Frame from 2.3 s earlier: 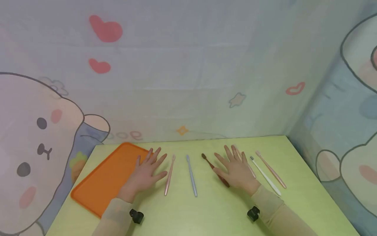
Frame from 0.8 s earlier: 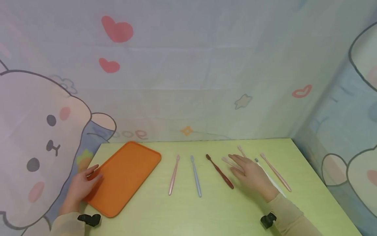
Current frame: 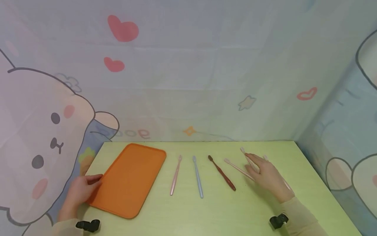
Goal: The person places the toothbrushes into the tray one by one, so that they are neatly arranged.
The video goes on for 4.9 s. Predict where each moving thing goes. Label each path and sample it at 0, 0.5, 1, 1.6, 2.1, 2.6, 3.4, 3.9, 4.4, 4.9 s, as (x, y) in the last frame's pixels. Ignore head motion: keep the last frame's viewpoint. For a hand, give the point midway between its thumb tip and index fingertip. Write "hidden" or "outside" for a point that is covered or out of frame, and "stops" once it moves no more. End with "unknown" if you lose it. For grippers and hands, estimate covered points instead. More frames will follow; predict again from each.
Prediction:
orange tray: (128, 180) (136, 181) (141, 179) (144, 179) stops
pink toothbrush: (279, 175) (279, 175) (279, 175) (279, 175) (279, 174) (280, 175) (279, 171) (260, 164) (227, 164) (197, 165)
left hand: (107, 175) (115, 179) (122, 175) stops
right hand: (241, 157) (261, 156) (274, 161) (274, 170) (273, 171) (273, 172) (272, 165) (253, 157) (222, 159) (195, 162)

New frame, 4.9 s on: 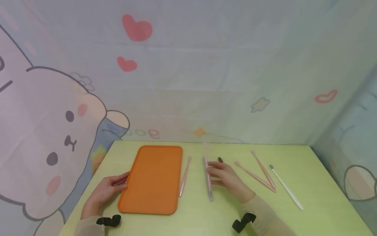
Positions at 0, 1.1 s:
pink toothbrush: (207, 168) (150, 175)
right hand: (205, 164) (150, 172)

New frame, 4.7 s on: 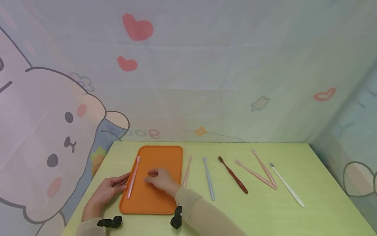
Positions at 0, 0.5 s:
right hand: (147, 173) (164, 166)

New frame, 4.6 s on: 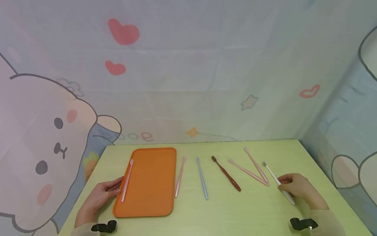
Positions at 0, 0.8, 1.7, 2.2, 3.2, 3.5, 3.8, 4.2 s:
white toothbrush: (279, 183) (279, 181) (253, 173) (223, 174) (178, 179) (169, 178) (157, 179) (147, 179)
right hand: (271, 179) (271, 176) (247, 168) (219, 170) (178, 175) (168, 175) (157, 176) (147, 176)

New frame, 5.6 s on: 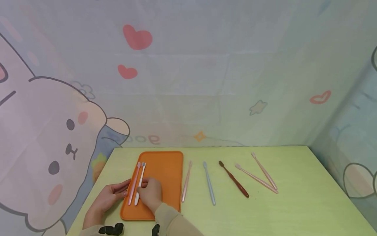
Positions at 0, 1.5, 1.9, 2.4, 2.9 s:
right hand: (141, 181) (141, 182) (141, 181) (143, 179) (154, 178)

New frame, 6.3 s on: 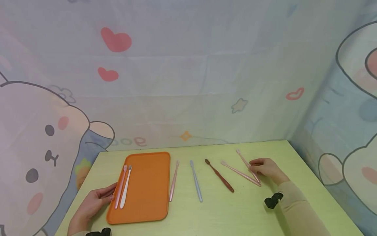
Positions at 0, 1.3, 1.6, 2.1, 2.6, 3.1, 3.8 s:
pink toothbrush: (249, 166) (249, 166) (250, 166) (249, 166) (251, 165) (249, 164) (225, 172)
right hand: (245, 162) (245, 164) (245, 164) (245, 164) (246, 163) (244, 161) (221, 170)

